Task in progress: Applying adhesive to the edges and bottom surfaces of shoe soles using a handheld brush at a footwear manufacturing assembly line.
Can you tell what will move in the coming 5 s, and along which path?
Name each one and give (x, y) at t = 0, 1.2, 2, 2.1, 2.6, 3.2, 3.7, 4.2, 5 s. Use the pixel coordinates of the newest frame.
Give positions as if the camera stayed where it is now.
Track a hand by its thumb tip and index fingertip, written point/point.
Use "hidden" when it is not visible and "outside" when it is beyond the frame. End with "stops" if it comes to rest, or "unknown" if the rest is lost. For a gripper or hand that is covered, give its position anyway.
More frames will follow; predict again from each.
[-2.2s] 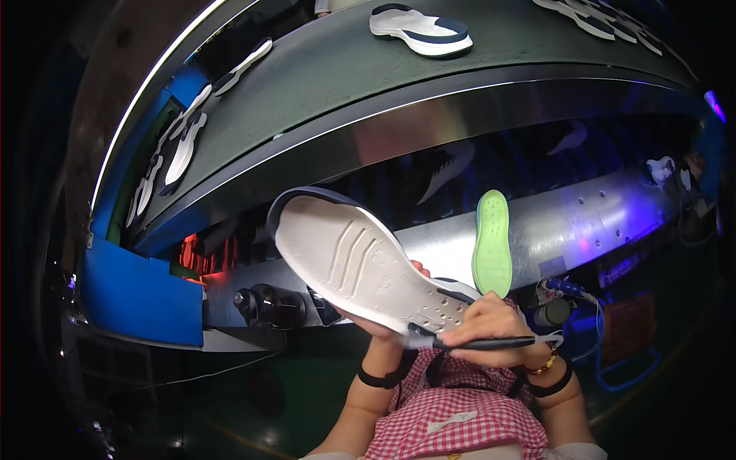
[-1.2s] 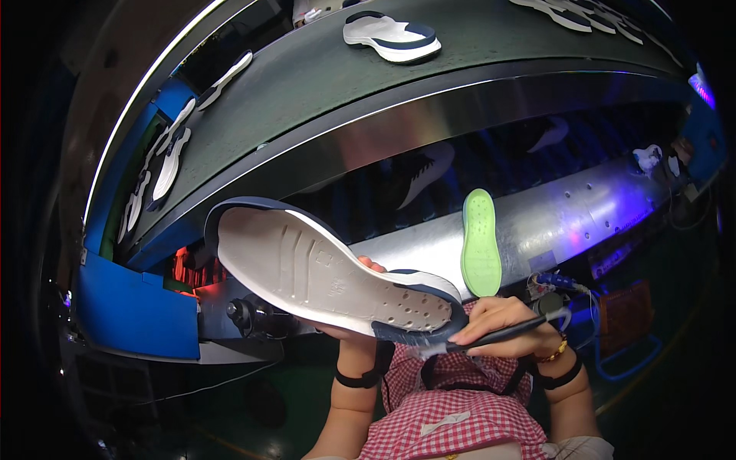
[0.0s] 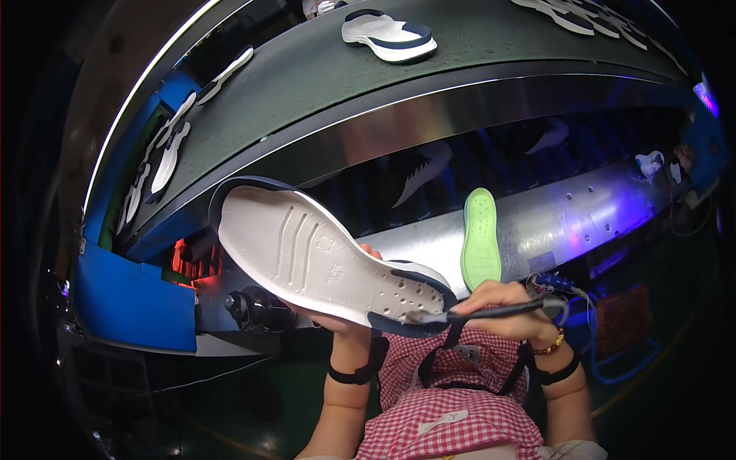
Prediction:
white and navy shoe sole: (328, 263) (461, 277) (445, 299) (444, 300) (438, 289) (431, 289) (428, 285) (403, 287) (375, 281)
black-handled adhesive brush: (474, 314) (485, 339) (504, 335) (498, 335) (522, 299) (480, 288) (453, 279) (468, 293) (475, 331)
left hand: (279, 300)/(320, 237) (419, 297)/(450, 284) (387, 320)/(417, 308) (377, 325)/(420, 311) (350, 312)/(385, 302) (378, 255)/(430, 242) (377, 268)/(417, 249) (337, 279)/(380, 240) (302, 296)/(346, 238)
right hand: (469, 332)/(460, 315) (481, 357)/(463, 350) (505, 339)/(488, 338) (501, 345)/(484, 342) (507, 314)/(499, 303) (471, 293)/(467, 284) (445, 285)/(440, 274) (457, 306)/(448, 290) (464, 345)/(451, 333)

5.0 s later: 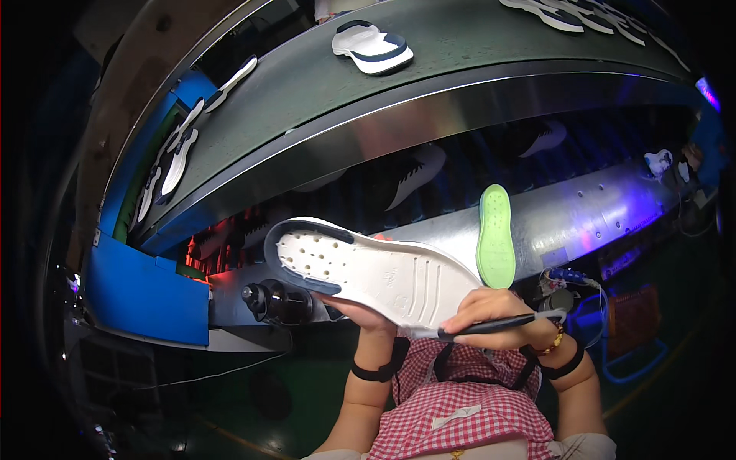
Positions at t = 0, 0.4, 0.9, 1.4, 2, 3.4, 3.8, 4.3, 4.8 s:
white and navy shoe sole: (379, 278) (368, 280) (362, 271) (377, 217) (441, 214) (472, 290) (461, 286) (456, 286) (464, 260)
black-handled adhesive brush: (474, 329) (491, 324) (492, 316) (483, 304) (482, 327) (512, 319) (528, 310) (546, 283) (499, 285)
left hand: (309, 292)/(351, 236) (293, 299)/(341, 231) (295, 299)/(339, 229) (340, 312)/(377, 250) (376, 282)/(421, 257) (441, 285)/(458, 301) (430, 287)/(448, 306) (416, 294)/(432, 301) (420, 271)/(444, 275)
right hand: (463, 342)/(451, 330) (482, 339)/(470, 325) (486, 332)/(475, 318) (492, 309)/(479, 296) (478, 339)/(464, 326) (523, 318)/(505, 320) (535, 310)/(516, 315) (545, 295)/(532, 290) (499, 295)/(486, 285)

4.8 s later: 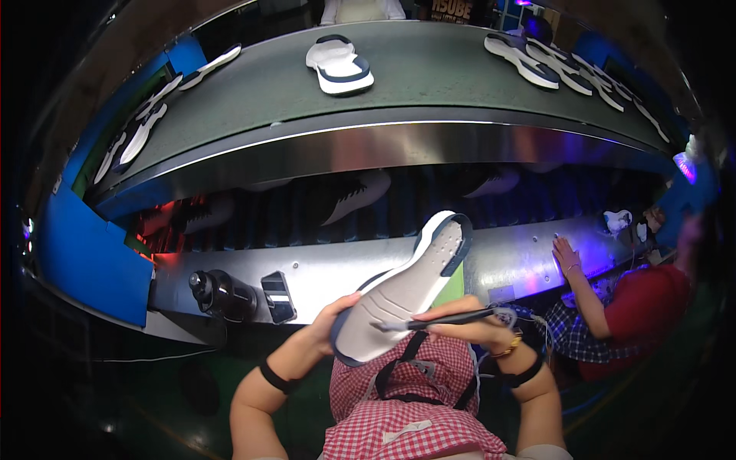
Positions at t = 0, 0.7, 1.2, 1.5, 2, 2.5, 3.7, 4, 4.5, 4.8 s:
white and navy shoe sole: (403, 291) (405, 292) (395, 279) (389, 261) (235, 91) stops
white and navy shoe sole: (338, 66) (338, 66) (338, 66) (338, 66) (338, 66) (338, 66) (329, 117) (319, 122) (367, 283) (380, 300)
black-handled adhesive brush: (435, 321) (472, 246) (395, 333) (463, 334) (492, 307) (487, 306) (476, 310) (472, 304) (477, 297) (478, 305)
left hand: (357, 295)/(381, 301) (363, 302)/(388, 303) (358, 293)/(382, 295) (314, 298)/(333, 291) (246, 176)/(283, 160) (298, 279)/(272, 262) (295, 145)/(293, 136) (281, 192)/(296, 167) (340, 312)/(374, 288) (365, 314)/(381, 303)
right hand: (434, 331)/(421, 319) (470, 244)/(464, 241) (391, 342)/(391, 325) (495, 319)/(465, 326) (517, 302)/(496, 301) (513, 300)/(494, 301) (471, 313)/(470, 301) (468, 308)/(466, 297) (476, 302)/(476, 292) (475, 309)/(473, 298)

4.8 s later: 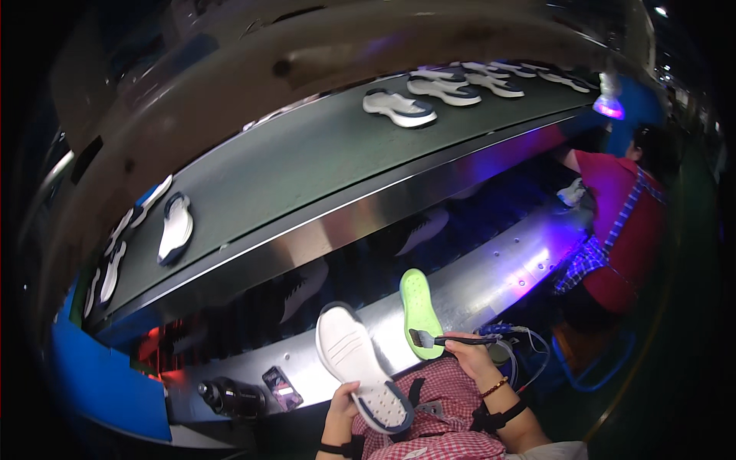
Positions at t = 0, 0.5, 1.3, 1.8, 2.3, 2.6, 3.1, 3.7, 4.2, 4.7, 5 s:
white and navy shoe sole: (360, 368) (396, 361) (401, 351) (370, 341) (385, 338) (379, 336) (345, 323) (312, 331) (306, 324) (310, 313) (332, 286)
black-handled adhesive brush: (451, 340) (415, 329) (401, 308) (428, 359) (411, 313) (417, 335) (421, 356) (430, 360) (442, 351) (455, 333) (452, 344)
left hand: (354, 384)/(367, 369) (350, 361)/(388, 341) (355, 354)/(390, 335) (324, 353)/(358, 326) (334, 345)/(370, 315) (329, 341)/(365, 312) (302, 343)/(347, 303) (277, 365)/(312, 310) (276, 353)/(294, 305) (258, 340)/(293, 287) (330, 353)/(365, 313)
right hand: (448, 344)/(444, 336) (410, 336)/(403, 327) (390, 315)/(387, 308) (421, 369)/(411, 363) (400, 329)/(390, 319) (405, 346)/(393, 335) (415, 370)/(404, 360) (424, 372)/(412, 362) (441, 364)/(427, 352) (452, 354)/(438, 345) (446, 361)/(433, 350)

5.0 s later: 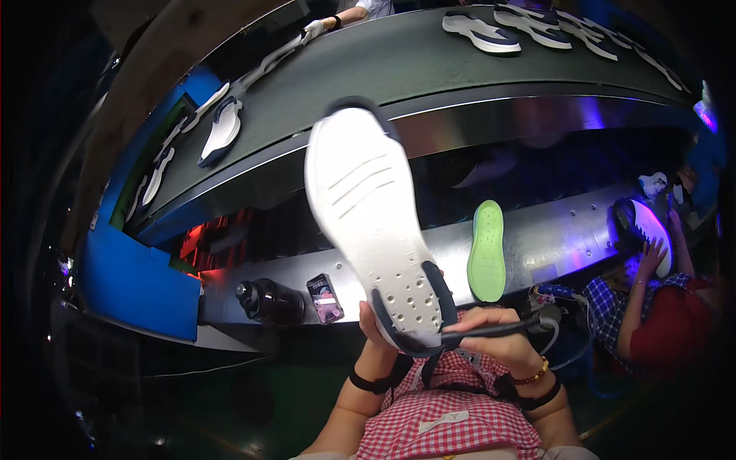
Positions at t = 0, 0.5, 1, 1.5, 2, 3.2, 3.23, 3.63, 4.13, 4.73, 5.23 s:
white and navy shoe sole: (375, 230) (467, 264) (467, 301) (455, 304) (442, 296) (410, 280) (411, 281) (409, 278) (385, 271) (376, 267) (411, 227)
black-handled adhesive brush: (477, 332) (490, 347) (502, 343) (513, 327) (516, 291) (479, 344) (482, 337) (486, 316) (493, 328) (509, 328) (490, 315)
left hand: (354, 305)/(405, 260) (427, 293)/(447, 290) (427, 304)/(452, 313) (390, 306)/(408, 308) (364, 305)/(390, 305) (362, 270)/(408, 244) (361, 270)/(408, 245) (350, 272)/(403, 232) (319, 285)/(372, 224) (311, 286)/(365, 215) (370, 294)/(420, 248)
right hand: (465, 347)/(457, 331) (482, 356)/(468, 349) (502, 352)/(487, 347) (511, 340)/(498, 335) (512, 310)/(503, 297) (472, 343)/(467, 333) (477, 344)/(470, 334) (472, 327)/(467, 313) (483, 337)/(475, 327) (500, 341)/(489, 330) (492, 321)/(482, 310)

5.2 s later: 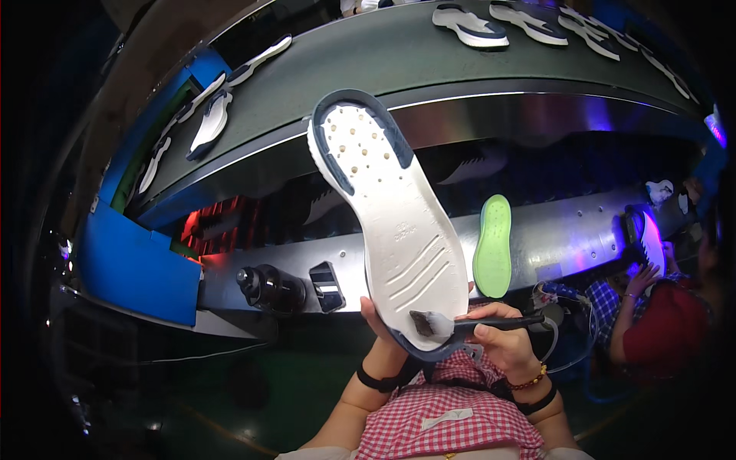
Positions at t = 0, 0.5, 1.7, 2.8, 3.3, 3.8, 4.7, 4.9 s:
white and navy shoe sole: (397, 224) (426, 212) (471, 297) (447, 286) (463, 260) (452, 268) (438, 257) (442, 262)
black-handled adhesive brush: (475, 324) (485, 340) (513, 339) (548, 293) (491, 261) (512, 224) (488, 308) (505, 285)
left hand: (348, 294)/(407, 246) (365, 274)/(418, 249) (442, 280)/(460, 296) (401, 293)/(421, 306) (443, 272)/(461, 282) (423, 275)/(444, 281) (403, 265)/(433, 263) (406, 273)/(434, 272)
right hand: (476, 331)/(468, 317) (469, 356)/(456, 344) (509, 347)/(492, 346) (544, 306)/(530, 297) (472, 269)/(471, 272) (502, 222)/(496, 221) (494, 304)/(475, 303) (525, 277)/(501, 278)

